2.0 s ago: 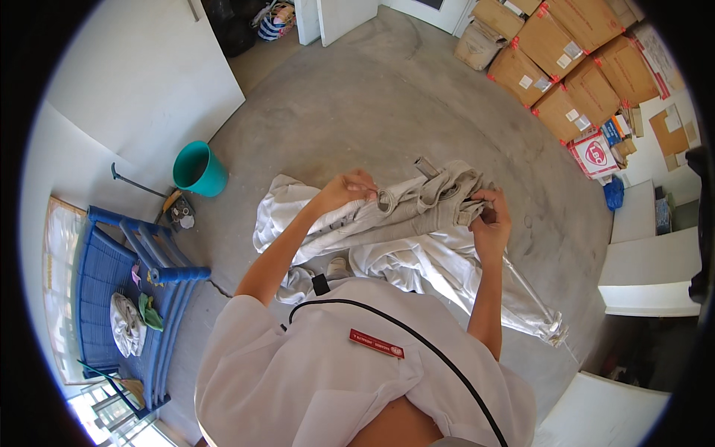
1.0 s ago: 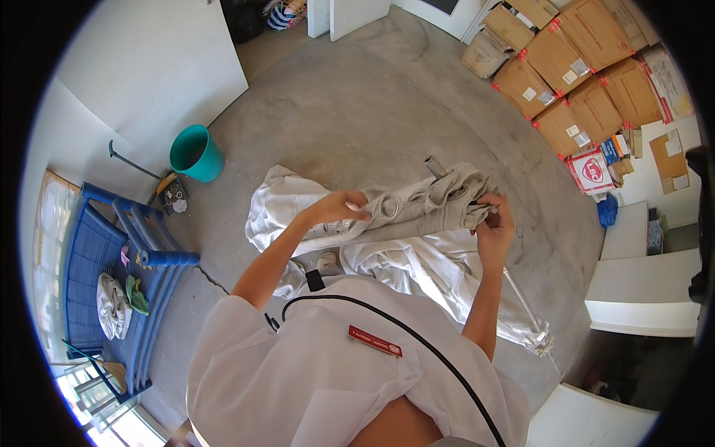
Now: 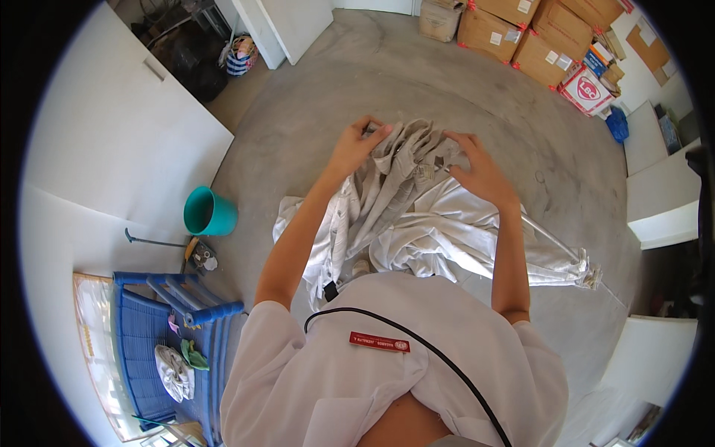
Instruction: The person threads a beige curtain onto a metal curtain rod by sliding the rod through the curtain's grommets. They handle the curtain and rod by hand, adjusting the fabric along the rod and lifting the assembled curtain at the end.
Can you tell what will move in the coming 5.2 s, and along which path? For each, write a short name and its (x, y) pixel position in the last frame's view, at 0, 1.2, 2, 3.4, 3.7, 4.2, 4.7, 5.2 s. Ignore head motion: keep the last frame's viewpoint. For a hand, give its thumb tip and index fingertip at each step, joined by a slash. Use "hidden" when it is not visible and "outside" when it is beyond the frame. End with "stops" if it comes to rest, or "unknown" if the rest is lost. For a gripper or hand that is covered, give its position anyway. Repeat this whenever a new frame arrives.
beige grommet curtain: (369, 201) (361, 202) (370, 216) (380, 207) (371, 199) (374, 195) (388, 203) (386, 195)
metal curtain rod: (525, 219) (505, 204) (512, 207) (515, 211) (515, 208) (505, 199) (508, 202) (519, 204)
left hand: (390, 127)/(384, 132) (357, 138)/(351, 128) (379, 185)/(367, 170) (378, 172)/(373, 157) (345, 163)/(345, 160) (369, 126)/(355, 115) (397, 148)/(393, 141) (370, 201)/(366, 194)
right hand: (452, 161)/(448, 129) (442, 181)/(447, 157) (455, 175)/(464, 149) (460, 182)/(472, 157) (458, 177)/(470, 152) (448, 169)/(462, 147) (448, 172)/(463, 148) (463, 170)/(482, 135)

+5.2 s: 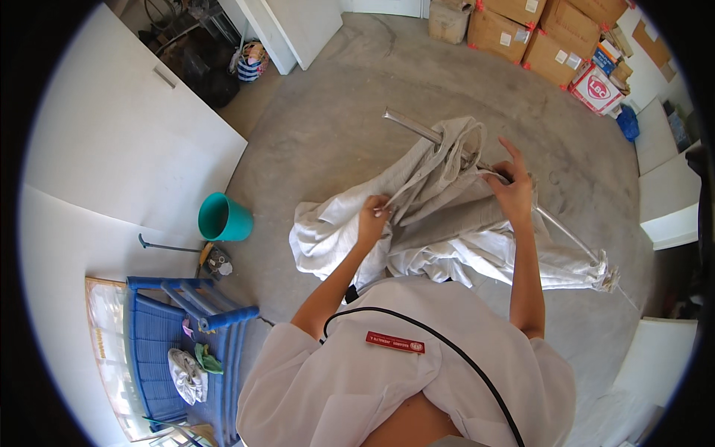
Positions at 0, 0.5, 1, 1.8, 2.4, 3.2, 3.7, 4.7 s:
beige grommet curtain: (408, 201) (382, 205) (404, 204) (395, 194) (425, 199) (395, 203) (419, 194) (345, 201)
metal curtain rod: (538, 209) (539, 213) (547, 225) (546, 223) (549, 218) (545, 219) (555, 226) (486, 222)
left hand: (390, 207)/(387, 200) (354, 141)/(354, 136) (407, 120)/(432, 132) (384, 118)/(385, 107) (408, 190)/(403, 168) (391, 103)/(390, 105) (439, 138)/(443, 132) (316, 129)/(308, 128)
right hand: (484, 176)/(502, 141) (489, 179)/(502, 144) (497, 190)/(513, 153) (496, 188)/(513, 153) (499, 182)/(520, 147) (488, 185)/(510, 150) (503, 190)/(528, 154) (434, 188)/(450, 151)

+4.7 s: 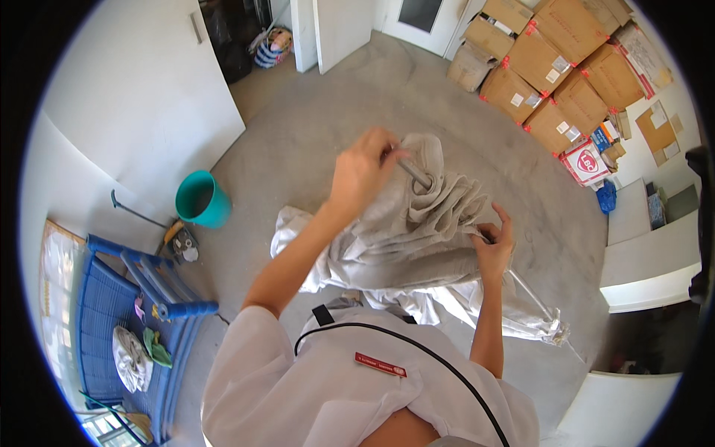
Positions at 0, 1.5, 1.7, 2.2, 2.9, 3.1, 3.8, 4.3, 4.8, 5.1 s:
beige grommet curtain: (397, 229) (391, 224) (380, 228) (403, 240) (383, 234) (405, 252) (393, 240) (400, 241) (389, 237) (400, 242)
left hand: (401, 151)/(392, 147) (345, 186)/(351, 177) (361, 147)/(372, 141) (437, 188)/(443, 174) (362, 152)/(358, 153) (414, 212)/(422, 204) (343, 218)/(347, 215) (342, 230)/(346, 213) (385, 158)/(391, 157) (427, 194)/(433, 191)
right hand: (471, 235)/(494, 206) (476, 223)/(499, 193) (472, 228)/(493, 198) (486, 245)/(511, 214) (473, 245)/(495, 214) (470, 243)/(497, 215) (471, 237)/(498, 209) (468, 237)/(497, 211) (467, 250)/(494, 218) (471, 254)/(502, 222)

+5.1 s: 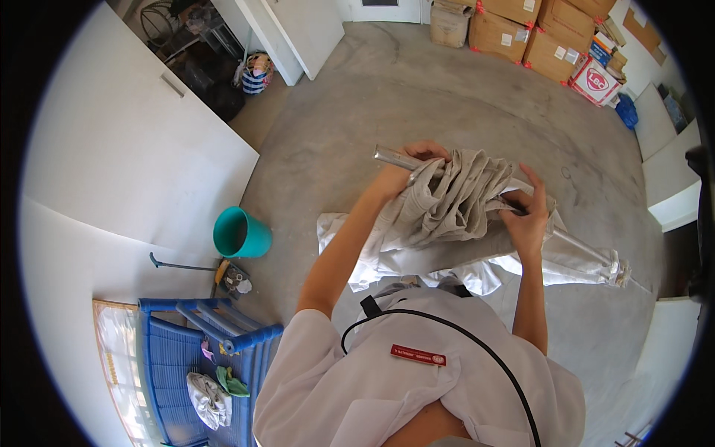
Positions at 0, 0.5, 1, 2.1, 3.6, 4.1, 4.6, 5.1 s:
beige grommet curtain: (425, 218) (424, 222) (418, 225) (430, 218) (489, 276) (495, 299) (506, 434) (510, 427)
metal curtain rod: (555, 231) (560, 237) (557, 242) (549, 237) (518, 253) (519, 339) outside outside
second beige grommet curtain: (492, 272) (492, 272) (492, 272) (492, 272) (492, 272) (604, 288) (589, 426) (586, 441)
left hand: (435, 161)/(442, 156) (394, 211)/(399, 196) (383, 217)/(392, 206) (397, 209)/(393, 192) (251, 187)/(271, 179) (173, 336)/(186, 348) outside outside
right hand: (502, 209)/(523, 165) (510, 210)/(531, 165) (512, 214)/(530, 169) (488, 209)/(508, 169) (606, 285)/(601, 287) (590, 298)/(584, 298) (596, 375)/(582, 363) (592, 373)/(581, 368)

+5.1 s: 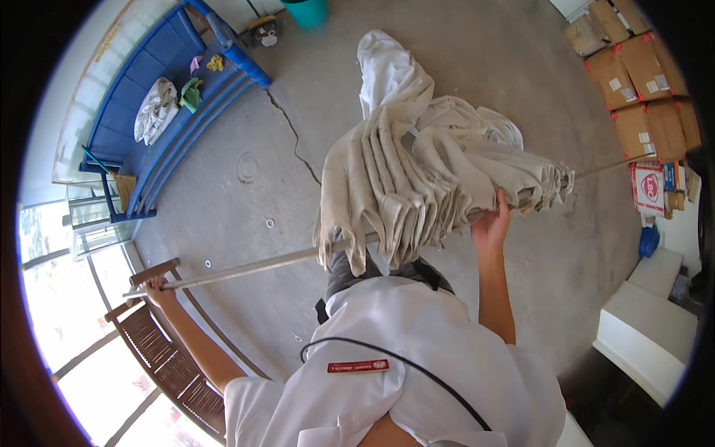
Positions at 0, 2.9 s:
beige grommet curtain: (380, 173) (188, 239)
right hand: (503, 191)/(491, 181) (576, 156)/(535, 126)

